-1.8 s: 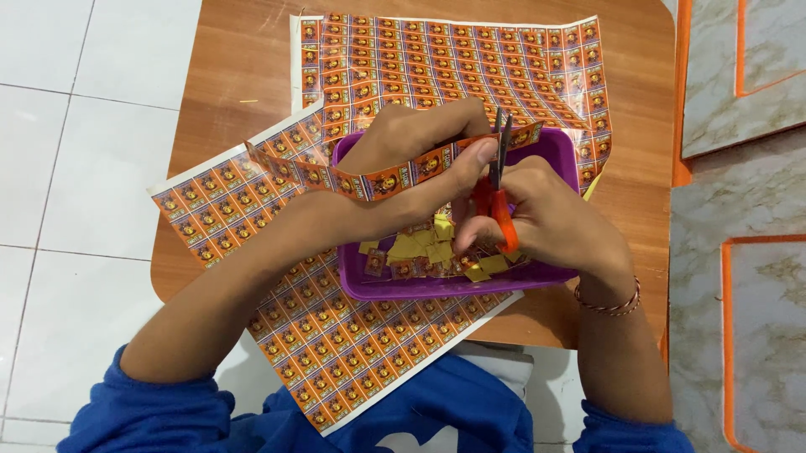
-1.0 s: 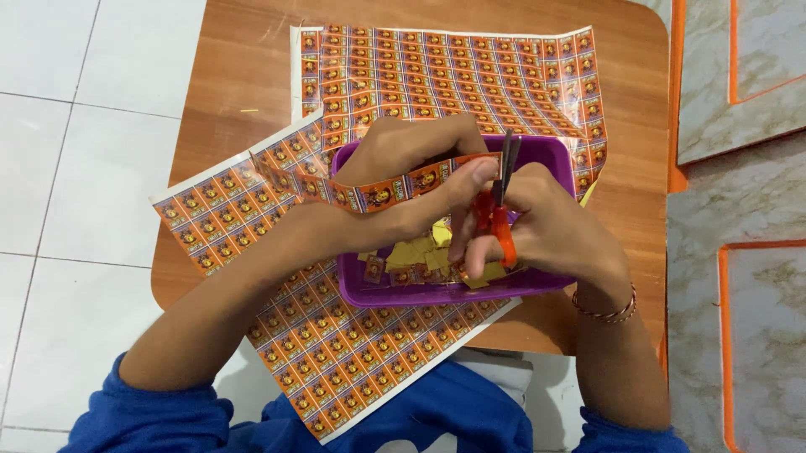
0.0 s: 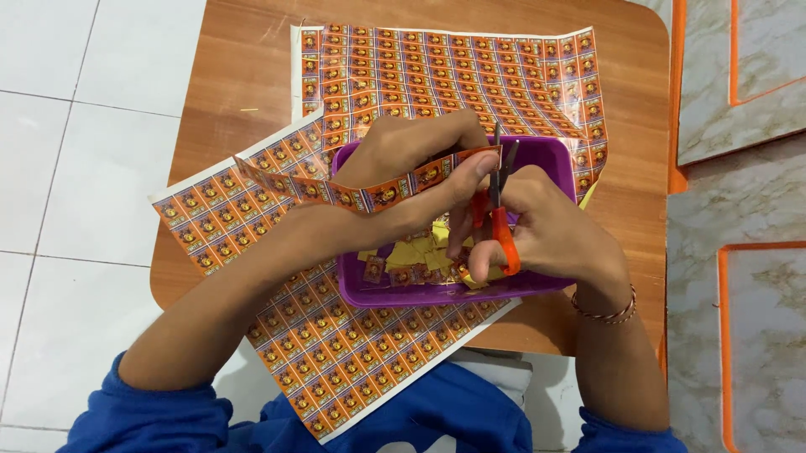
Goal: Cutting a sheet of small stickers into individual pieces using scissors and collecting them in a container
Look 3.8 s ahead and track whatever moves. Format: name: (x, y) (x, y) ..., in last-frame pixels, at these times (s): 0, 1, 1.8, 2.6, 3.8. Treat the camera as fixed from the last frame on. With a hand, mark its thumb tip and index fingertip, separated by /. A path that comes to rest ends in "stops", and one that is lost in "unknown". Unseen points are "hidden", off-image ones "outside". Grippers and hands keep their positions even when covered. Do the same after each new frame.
orange-handled scissors: (496, 208) (498, 199) (589, 174) (503, 196) (491, 208)
strip of orange stickers: (370, 198) (370, 197) (382, 185) (377, 163) (382, 191)
left hand: (493, 162)/(477, 181) (493, 162)/(479, 183) (496, 172)/(456, 190) (458, 120)/(442, 153) (484, 164)/(463, 182)
right hand: (455, 277)/(463, 247) (454, 244)/(463, 244) (502, 190)/(509, 180) (469, 254)/(446, 205) (460, 274)/(466, 225)

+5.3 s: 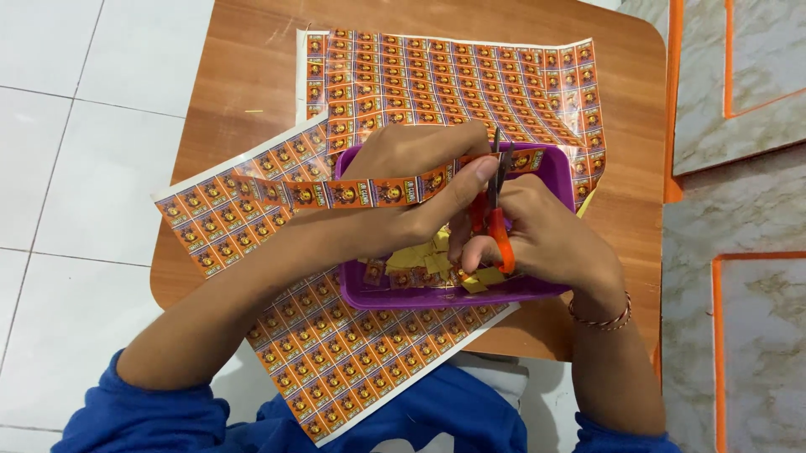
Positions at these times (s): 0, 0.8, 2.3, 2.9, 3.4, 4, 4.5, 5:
orange-handled scissors: (492, 208) (497, 205) (496, 213) (493, 206) (511, 198) (572, 194) (607, 182) (506, 216)
strip of orange stickers: (384, 193) (386, 196) (372, 197) (369, 197) (370, 197) (378, 193) (368, 186) (375, 186)
left hand: (492, 162)/(464, 188) (495, 169)/(470, 184) (492, 165)/(470, 183) (492, 162)/(468, 182) (496, 170)/(466, 191) (499, 191)/(458, 213) (480, 180)/(460, 201) (488, 158)/(475, 188)
right hand: (450, 260)/(460, 252) (448, 252)/(468, 253) (459, 276)/(467, 250) (452, 240)/(470, 255) (465, 219)/(478, 253) (495, 209)/(495, 204) (522, 189)/(528, 190) (476, 295)/(446, 213)

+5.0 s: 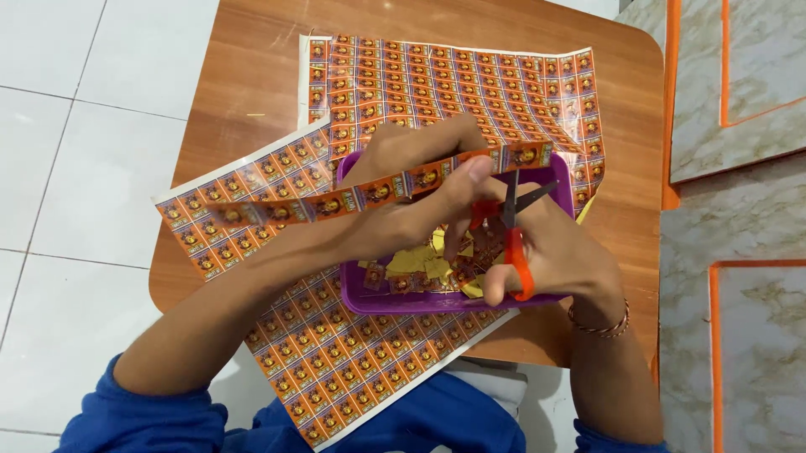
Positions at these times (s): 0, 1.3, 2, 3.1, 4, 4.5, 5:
strip of orange stickers: (379, 191) (391, 203) (391, 202) (393, 204) (390, 204) (377, 214) (373, 206)
left hand: (492, 165)/(479, 194) (497, 188)/(500, 195) (498, 188)/(489, 197) (497, 187)/(482, 195) (495, 177)/(487, 187) (503, 184)/(509, 193) (500, 174)/(490, 189)
right hand: (478, 300)/(448, 218) (465, 286)/(474, 237) (470, 287)/(481, 239) (455, 262)/(464, 263) (454, 255)/(468, 263) (461, 249)/(474, 241) (458, 283)/(460, 256)

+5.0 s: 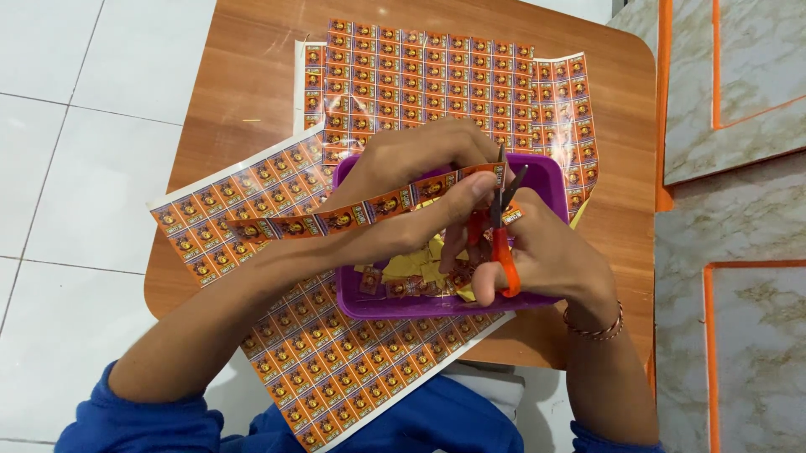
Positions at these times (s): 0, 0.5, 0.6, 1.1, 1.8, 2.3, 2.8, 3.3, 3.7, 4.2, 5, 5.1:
right hand: (454, 287)/(455, 260) (455, 288)/(459, 255) (466, 284)/(464, 252) (479, 280)/(457, 262) (456, 275)/(460, 262) (445, 267)/(459, 259) (448, 250)/(459, 265) (453, 266)/(462, 266) (450, 275)/(453, 260) (451, 286)/(453, 261) (454, 261)/(453, 256) (451, 262)/(458, 259)

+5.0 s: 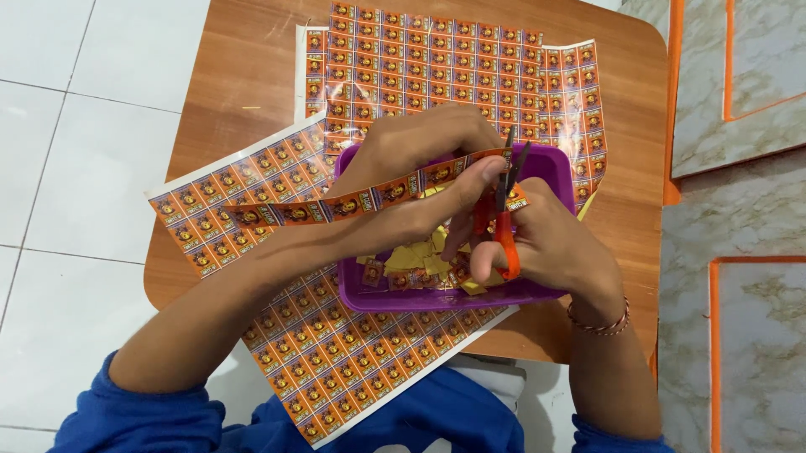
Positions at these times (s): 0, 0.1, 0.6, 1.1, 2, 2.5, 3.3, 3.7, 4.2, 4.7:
orange-handled scissors: (500, 210) (500, 210) (500, 207) (502, 205) (497, 230) (502, 248) (598, 185) (631, 172) (529, 204) (505, 225)
strip of orange stickers: (373, 199) (373, 197) (374, 199) (375, 200) (364, 197) (362, 187) (385, 205) (408, 191) (404, 176) (405, 191)
left hand: (501, 162)/(495, 178) (501, 160)/(498, 177) (503, 161)/(498, 180) (501, 167)/(502, 177) (486, 153)/(478, 172) (474, 129)/(453, 148) (515, 197)/(461, 196) (495, 182)/(464, 200) (478, 149)/(460, 172) (491, 171)/(477, 193)
right hand: (457, 255)/(457, 250) (454, 256)/(462, 253) (455, 244)/(467, 259) (457, 241)/(465, 255) (466, 313)/(449, 246) (476, 335)/(443, 226) (507, 197)/(517, 193) (536, 178)/(551, 177) (499, 288)/(455, 200) (466, 299)/(453, 227)

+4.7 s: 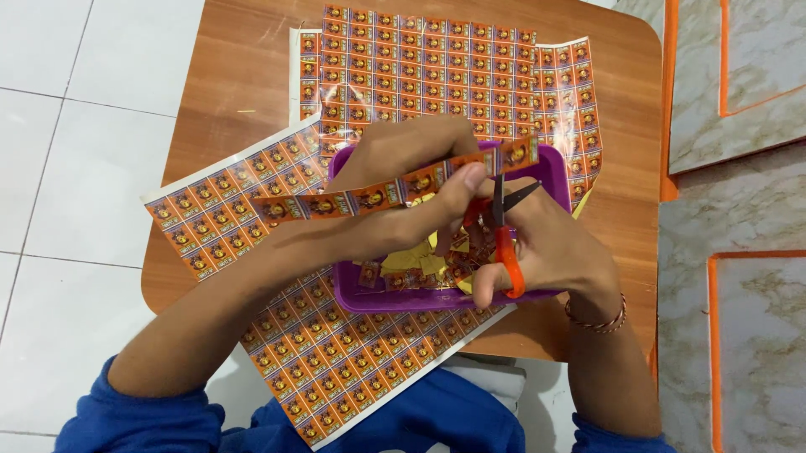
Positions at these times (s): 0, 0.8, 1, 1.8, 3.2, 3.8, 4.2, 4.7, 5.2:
orange-handled scissors: (499, 224) (495, 222) (495, 223) (497, 220) (495, 213) stops
left hand: (481, 170)/(468, 192) (484, 182)/(471, 193) (486, 183)/(472, 193) (486, 185)/(470, 193) (484, 174)/(473, 185) (484, 165)/(491, 141) (481, 170)/(490, 167) stops
right hand: (461, 299)/(448, 226) (464, 298)/(462, 232) (461, 298)/(469, 236) (465, 295)/(474, 234) (448, 270)/(457, 258) (447, 261)/(463, 262) (446, 256)/(464, 262) (447, 260)/(461, 261) (455, 251)/(473, 263)

